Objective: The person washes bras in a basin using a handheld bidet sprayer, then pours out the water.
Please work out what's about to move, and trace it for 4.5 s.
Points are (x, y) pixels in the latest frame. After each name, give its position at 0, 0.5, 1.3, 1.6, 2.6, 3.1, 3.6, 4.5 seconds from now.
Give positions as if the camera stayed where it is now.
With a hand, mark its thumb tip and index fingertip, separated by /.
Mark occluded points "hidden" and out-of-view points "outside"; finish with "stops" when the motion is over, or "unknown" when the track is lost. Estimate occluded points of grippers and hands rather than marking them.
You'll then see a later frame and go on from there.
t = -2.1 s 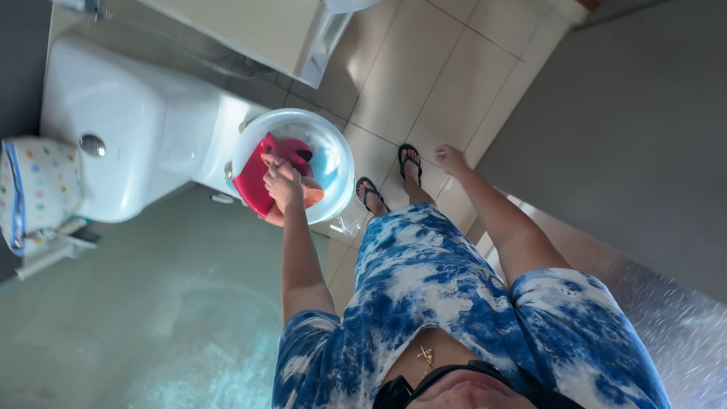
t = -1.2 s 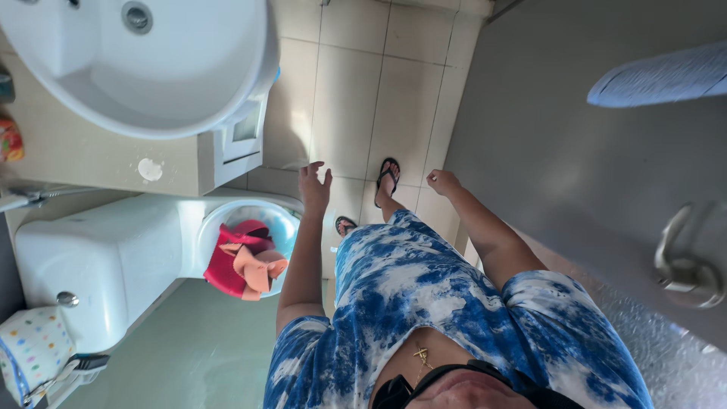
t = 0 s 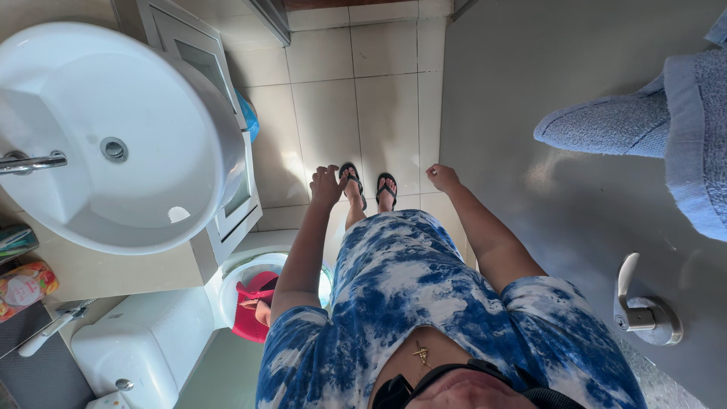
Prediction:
peach bra: (262, 311) (262, 311) (262, 311) (262, 311) (271, 316) (279, 305) (257, 335) (259, 286)
white handheld bidet sprayer: (41, 336) (41, 336) (41, 336) hidden hidden hidden (102, 342) (240, 360)
gray door with metal handle: (579, 193) (579, 193) (485, 198) (434, 200) (214, 238) stops
left hand: (346, 180)/(336, 169) (347, 194)/(337, 184) (322, 262)/(312, 252) (313, 285)/(303, 278) (291, 302)/(284, 322) (295, 296)/(291, 318) (272, 332)/(274, 338) (269, 286)/(268, 297)
right hand: (422, 171)/(424, 171) (458, 251)/(455, 252) (450, 228)/(460, 223) (404, 206)/(417, 202) unknown

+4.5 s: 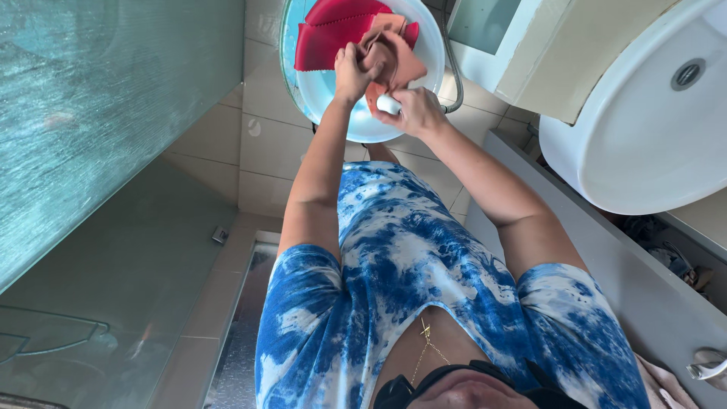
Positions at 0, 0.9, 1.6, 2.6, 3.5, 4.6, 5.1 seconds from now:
red bra: (336, 27) (322, 25) (319, 21) (327, 31) (327, 31) (327, 31) (384, 38)
peach bra: (390, 59) (370, 55) (362, 57) (357, 50) (358, 57) (348, 58) (376, 79)
white handheld bidet sprayer: (392, 105) (392, 72) (402, 67) (412, 64) (376, 80) (444, 90) (449, 87)
left hand: (379, 70)/(361, 55) (345, 45)/(337, 22) (332, 48)/(333, 33) (377, 65)/(366, 47) (303, 49)/(288, 21) (373, 61)/(367, 60) (395, 75)/(409, 49)
right hand: (373, 116)/(396, 106) (373, 73)/(399, 83) (394, 64)/(416, 81) (404, 52)/(422, 76) (371, 73)/(383, 88) (451, 75)/(450, 90) (452, 74)/(453, 91)

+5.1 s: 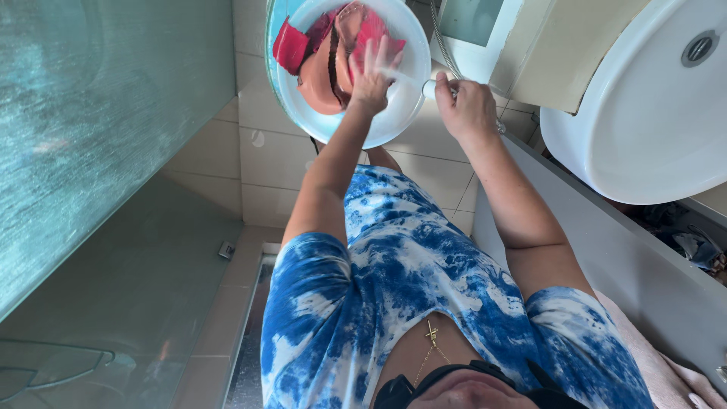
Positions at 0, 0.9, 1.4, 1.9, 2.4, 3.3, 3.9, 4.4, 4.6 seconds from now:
red bra: (369, 43) (322, 45) (356, 46) (362, 43) stops
peach bra: (327, 70) (327, 70) (327, 70) (314, 101) (319, 95) (317, 90) (318, 94) (321, 92) (322, 90)
white handheld bidet sprayer: (435, 89) (418, 89) (389, 100) (378, 98) (400, 106) (420, 94) (387, 123) (412, 114) (419, 101)
left hand: (385, 79)/(396, 51) (346, 54)/(329, 40) (348, 61)/(333, 23) (313, 66)/(304, 48) (342, 73)/(335, 59) (358, 71)/(349, 55) (340, 70)/(343, 63) (355, 73)/(357, 65) (359, 73)/(360, 64)
right hand: (439, 75)/(443, 92) (422, 75)/(429, 92) (389, 92)/(401, 104) (377, 88)/(388, 102) (394, 101)/(410, 115) (424, 85)/(428, 98) (383, 118)/(402, 131) (410, 109)/(429, 126) (419, 95)/(436, 114)

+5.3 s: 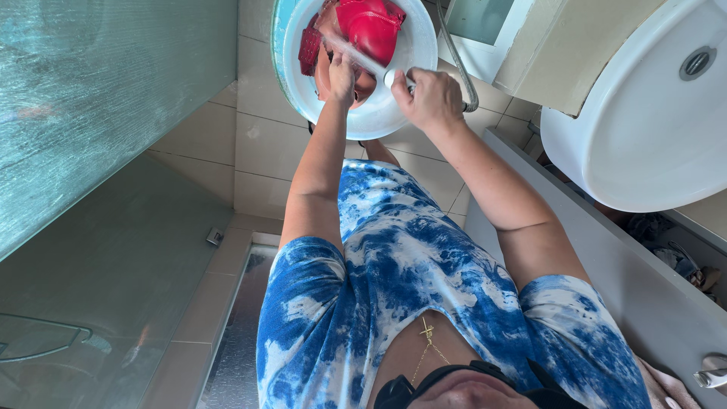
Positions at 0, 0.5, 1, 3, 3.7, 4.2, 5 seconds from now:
peach bra: (338, 66) (338, 66) (339, 58) (361, 57) (353, 63) (355, 68) (336, 58)
white handheld bidet sprayer: (395, 78) (428, 65) (419, 77) hidden hidden hidden hidden
left hand: (348, 47)/(351, 39) (354, 39)/(359, 33) (364, 40)/(371, 35) (364, 55)/(370, 52) (358, 69)/(364, 67) (347, 83)/(346, 71) (334, 67)/(313, 42)
right hand: (396, 74)/(413, 94) (432, 55)/(442, 78) (423, 69)/(431, 89) unknown

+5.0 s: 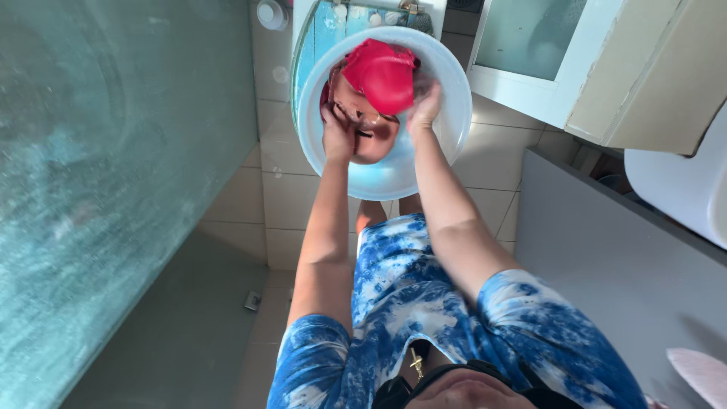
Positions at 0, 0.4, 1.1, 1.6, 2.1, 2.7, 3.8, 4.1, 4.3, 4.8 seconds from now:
red bra: (381, 77) (384, 86) (369, 83) (372, 114) (375, 106) (374, 101) (380, 89) (379, 91) (368, 90) (384, 91)
peach bra: (363, 123) (357, 130) (365, 150) stops
left hand: (357, 121)/(332, 99) (347, 146)/(332, 117) (368, 111)/(351, 63) (358, 122)/(341, 116) (372, 108)/(366, 69) (368, 86)/(350, 75) (370, 115)/(362, 79) (370, 109)/(360, 76) (370, 107)/(350, 80) (344, 116)/(327, 100)
right hand: (403, 82)/(421, 73) (397, 100)/(405, 96) (379, 123)/(380, 88) (397, 104)/(402, 77) (389, 83)/(399, 61) (374, 78)/(394, 67) (400, 94)/(423, 76) (388, 95)/(410, 99) (383, 90)/(405, 92) (393, 125)/(397, 116)

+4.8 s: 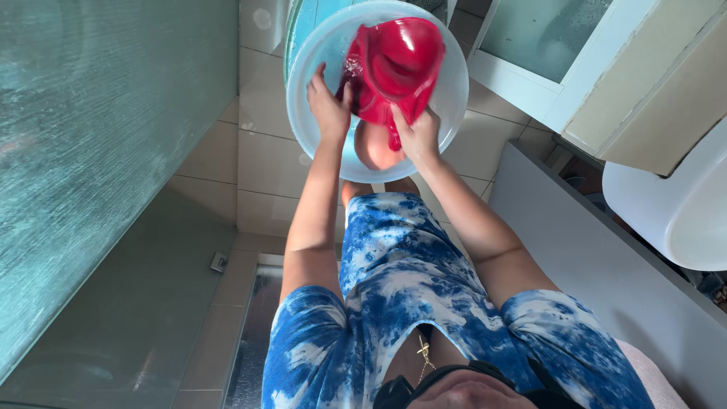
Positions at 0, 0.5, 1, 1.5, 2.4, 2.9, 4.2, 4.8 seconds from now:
red bra: (394, 70) (389, 83) (379, 59) (382, 50) (383, 52) (383, 52) (383, 52) (368, 36)
peach bra: (378, 145) (390, 128) (400, 114) (372, 111) (377, 103) (411, 170) (405, 111) (379, 107)
left hand: (342, 87)/(325, 67) (357, 104)/(339, 81) (377, 94)/(355, 72) (360, 107)/(327, 85) (345, 90)/(330, 62) (346, 156)/(334, 120) (355, 120)/(341, 101) (359, 89)/(320, 38)
right hand: (395, 107)/(400, 97) (399, 126)/(412, 104) (410, 61)/(425, 37) (401, 63)/(444, 21) (410, 84)/(423, 73) (466, 147)/(467, 120) (432, 103)/(433, 81) (380, 55)/(413, 19)

